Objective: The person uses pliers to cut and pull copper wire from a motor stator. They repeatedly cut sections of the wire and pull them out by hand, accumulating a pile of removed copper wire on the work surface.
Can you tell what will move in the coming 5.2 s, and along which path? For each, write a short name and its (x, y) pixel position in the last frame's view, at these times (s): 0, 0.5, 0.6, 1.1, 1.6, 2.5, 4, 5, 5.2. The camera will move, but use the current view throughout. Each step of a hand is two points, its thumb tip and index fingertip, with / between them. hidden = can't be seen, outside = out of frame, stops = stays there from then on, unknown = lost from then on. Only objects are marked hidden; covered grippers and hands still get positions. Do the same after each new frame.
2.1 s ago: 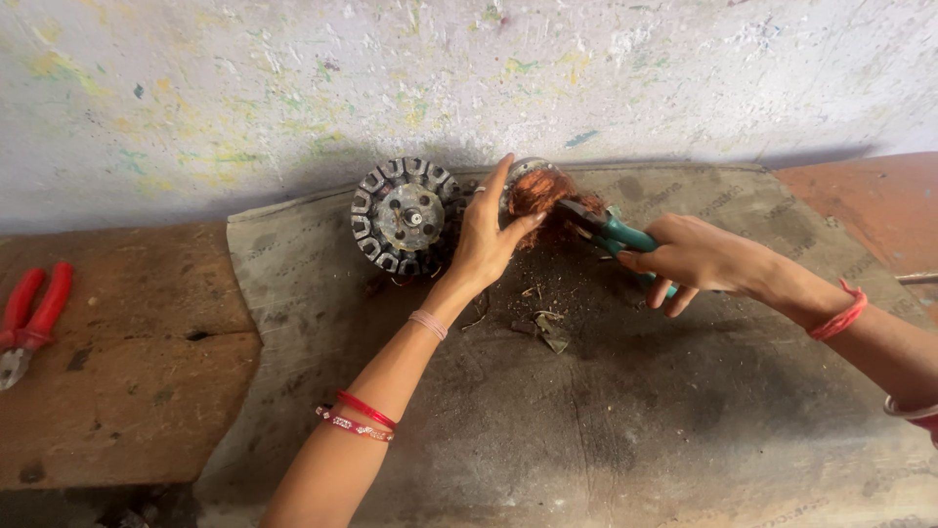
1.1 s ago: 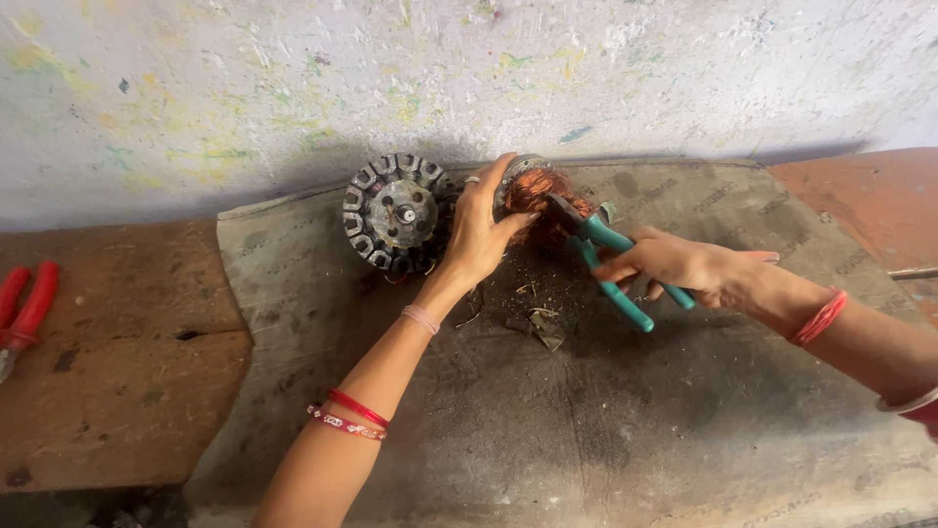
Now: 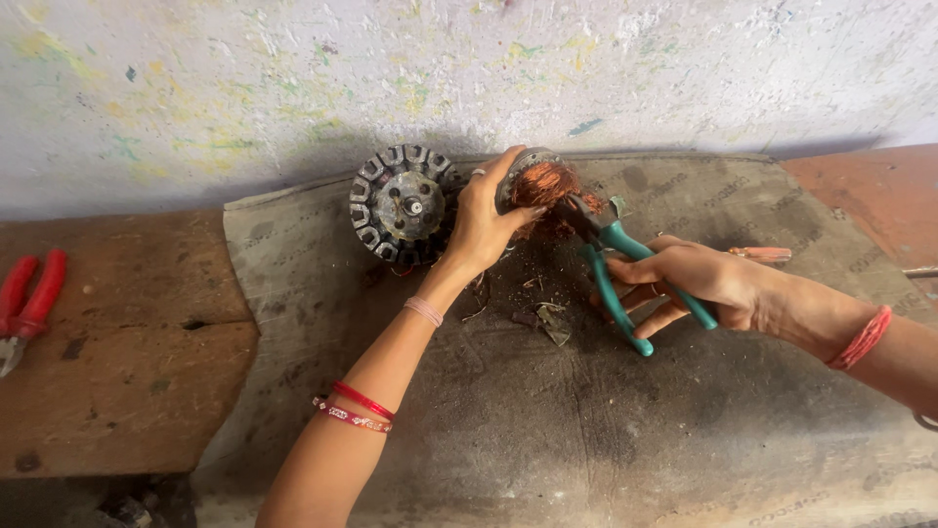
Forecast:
left hand: (535, 212)/(519, 148) (539, 215)/(522, 149) (539, 215)/(522, 149) (542, 217)/(530, 148) (543, 220)/(534, 148) (543, 203)/(524, 144) (540, 194)/(530, 188) (547, 201)/(540, 181) (552, 208)/(533, 187)
right hand: (613, 257)/(612, 278) (603, 261)/(603, 282) (600, 260)/(602, 285) (597, 268)/(599, 289) (588, 299)/(610, 295) (588, 217)/(595, 176) (563, 195)/(562, 159) (579, 170)/(592, 153) (567, 182)/(580, 160)

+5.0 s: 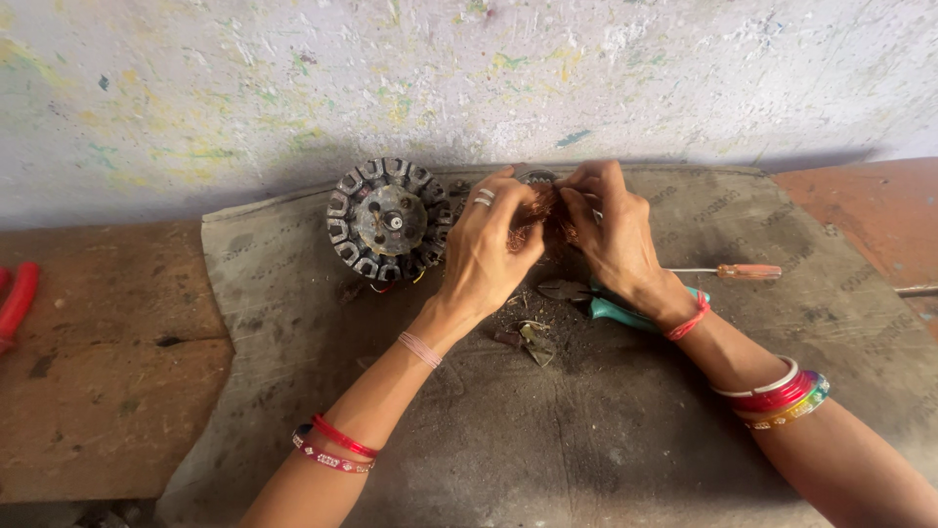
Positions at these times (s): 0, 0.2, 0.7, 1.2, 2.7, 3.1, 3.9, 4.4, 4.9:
teal-handled cutting pliers: (608, 304) (608, 304) (608, 304) (608, 304) (608, 304) (608, 304) (622, 287) (605, 261) (603, 264)
left hand: (536, 224)/(529, 204) (541, 230)/(521, 209) (509, 209)/(506, 203) (505, 213)/(525, 204) (525, 215)/(515, 181) (529, 226)/(527, 210) (526, 231)/(522, 212) (526, 236)/(523, 217) (529, 234)/(527, 222)
right hand: (570, 193)/(582, 175) (557, 206)/(570, 183) (583, 179)/(597, 170) (593, 174)/(600, 166) (580, 182)/(590, 169) (616, 245)/(613, 228) (640, 305)/(644, 308) (604, 270)/(623, 296) (588, 277)/(606, 304)

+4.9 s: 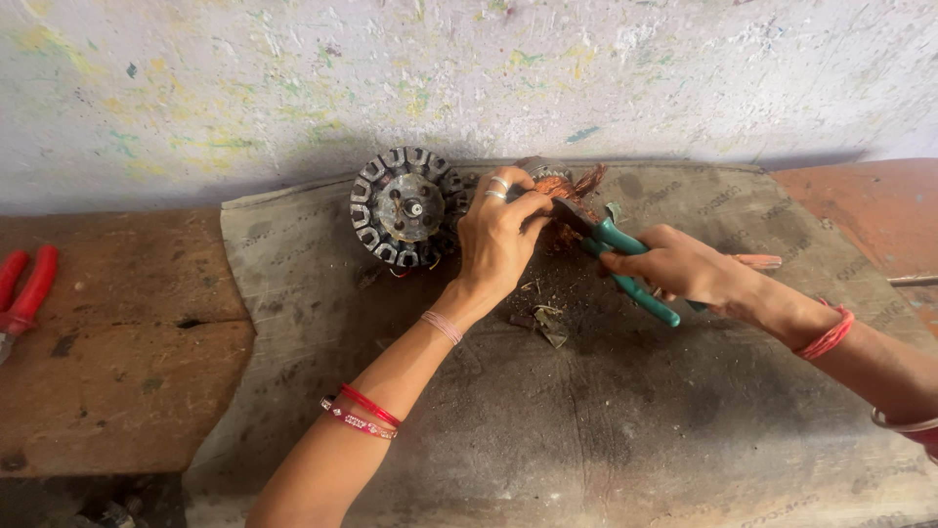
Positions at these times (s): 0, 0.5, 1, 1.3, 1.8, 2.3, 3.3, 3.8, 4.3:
teal-handled cutting pliers: (616, 248) (604, 253) (628, 288) (632, 303) stops
left hand: (546, 217)/(545, 205) (544, 219)/(544, 208) (546, 215)/(526, 212) (542, 199)/(523, 201) (516, 190)/(519, 187) (516, 189)/(521, 183) (522, 190)/(527, 188) (555, 210)/(525, 214) (525, 195)/(538, 178)
right hand: (602, 260)/(619, 286) (587, 284)/(619, 294) (627, 313)/(653, 290) (576, 205)/(586, 158) (558, 199)/(566, 160) (572, 179)/(571, 161) (623, 148)/(627, 146) (581, 172)/(579, 163) (585, 175)/(580, 169)

